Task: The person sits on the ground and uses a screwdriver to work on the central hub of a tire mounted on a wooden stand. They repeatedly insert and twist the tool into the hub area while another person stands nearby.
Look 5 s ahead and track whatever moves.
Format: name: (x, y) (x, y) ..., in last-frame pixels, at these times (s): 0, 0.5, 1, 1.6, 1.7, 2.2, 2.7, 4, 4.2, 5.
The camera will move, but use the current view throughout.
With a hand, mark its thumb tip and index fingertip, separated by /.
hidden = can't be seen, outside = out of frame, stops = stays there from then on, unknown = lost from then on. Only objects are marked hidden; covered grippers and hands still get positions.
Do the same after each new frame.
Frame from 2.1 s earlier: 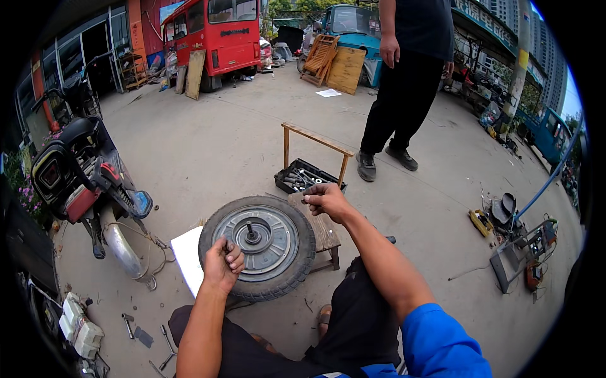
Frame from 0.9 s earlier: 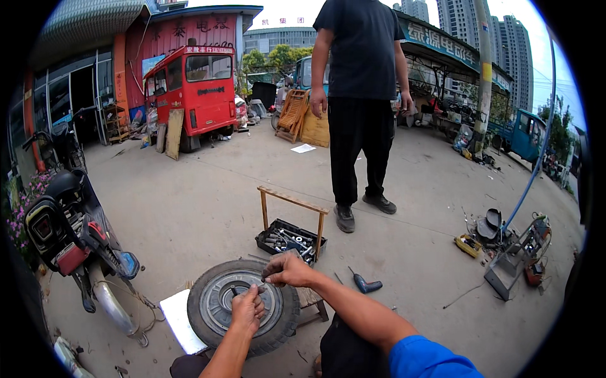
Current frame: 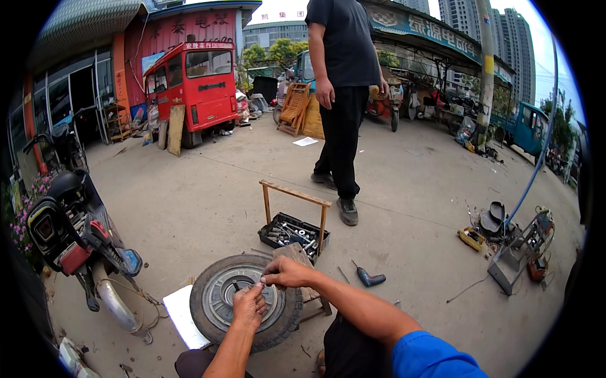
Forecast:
handful of small bolts: hidden hidden hidden hidden hidden (293, 342) (298, 349) (271, 328) (229, 309) (215, 303)
small metal bolt: (261, 283) (261, 282) (260, 283) (260, 283) (262, 280) (275, 275) (275, 283) (275, 283) (273, 282) hidden
left hand: (259, 282)/(258, 290) (261, 284)/(261, 290) (259, 286)/(260, 290) (256, 288)/(260, 293) (259, 290)/(262, 295) (300, 347)/(295, 344) (301, 353)/(295, 350) (280, 327)/(276, 327) (240, 307)/(235, 307) (227, 300)/(222, 300)
right hand: (262, 281)/(262, 281) (260, 279)/(266, 286) (259, 278)/(267, 286) (260, 274)/(268, 282) (260, 273)/(268, 280) (276, 276)/(277, 273) (278, 283)/(276, 281) stops

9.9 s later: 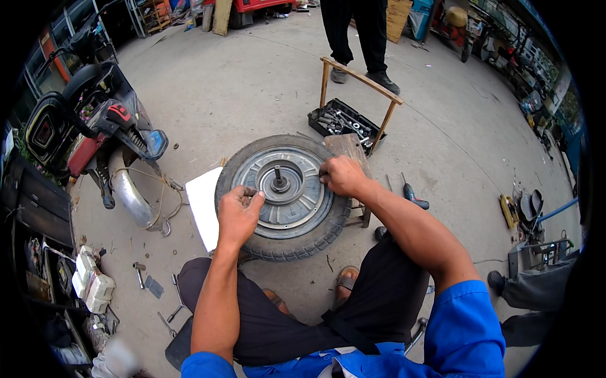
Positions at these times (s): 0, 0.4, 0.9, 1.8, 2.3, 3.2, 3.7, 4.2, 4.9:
handful of small bolts: (245, 200) (246, 201) (248, 200) (248, 201) (252, 202) (253, 204) (256, 205) stops

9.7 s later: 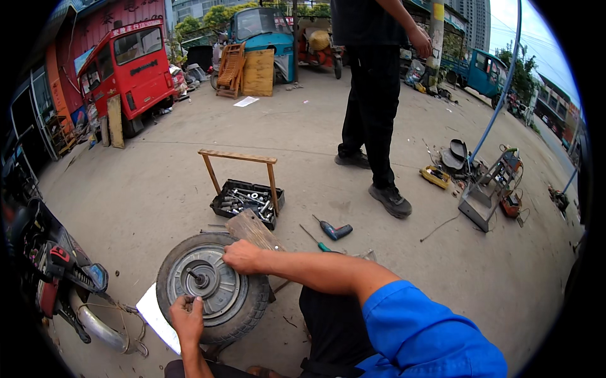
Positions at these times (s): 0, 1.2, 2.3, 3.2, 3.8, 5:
handful of small bolts: (188, 305) hidden (224, 313) (217, 313) (215, 312) (210, 312)
small metal bolt: hidden hidden hidden (217, 299) (232, 265) (240, 285)
left hand: (199, 299)/(197, 302) (196, 293)/(207, 300) (204, 291)/(226, 294) (213, 299)/(217, 297) (209, 297)/(214, 296) (205, 294)/(209, 296)
right hand: (232, 263)/(234, 261) (234, 253)/(235, 252) (228, 306)/(222, 299) (224, 303)/(222, 296) (235, 265)/(235, 264) (245, 287)/(247, 283)

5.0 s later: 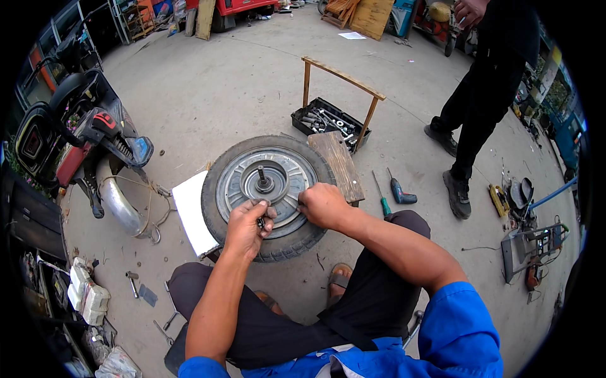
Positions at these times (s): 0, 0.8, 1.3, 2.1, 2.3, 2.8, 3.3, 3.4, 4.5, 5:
handful of small bolts: (260, 222) (260, 223) (260, 223) (258, 223) (256, 223) (251, 222) (249, 218) (249, 218) hidden hidden
left hand: (264, 201)/(268, 205) (263, 201)/(267, 205) (264, 201)/(267, 206) (260, 202)/(263, 205) (259, 201)/(262, 205) (253, 200)/(254, 203) stops
right hand: (305, 208)/(309, 206) (307, 207)/(312, 206) (306, 208)/(309, 208) (303, 208)/(306, 209) (299, 210)/(301, 211) (288, 210)/(291, 210) (283, 206)/(286, 206) (283, 206)/(285, 206) (378, 184)/(376, 186) (398, 185)/(393, 181)

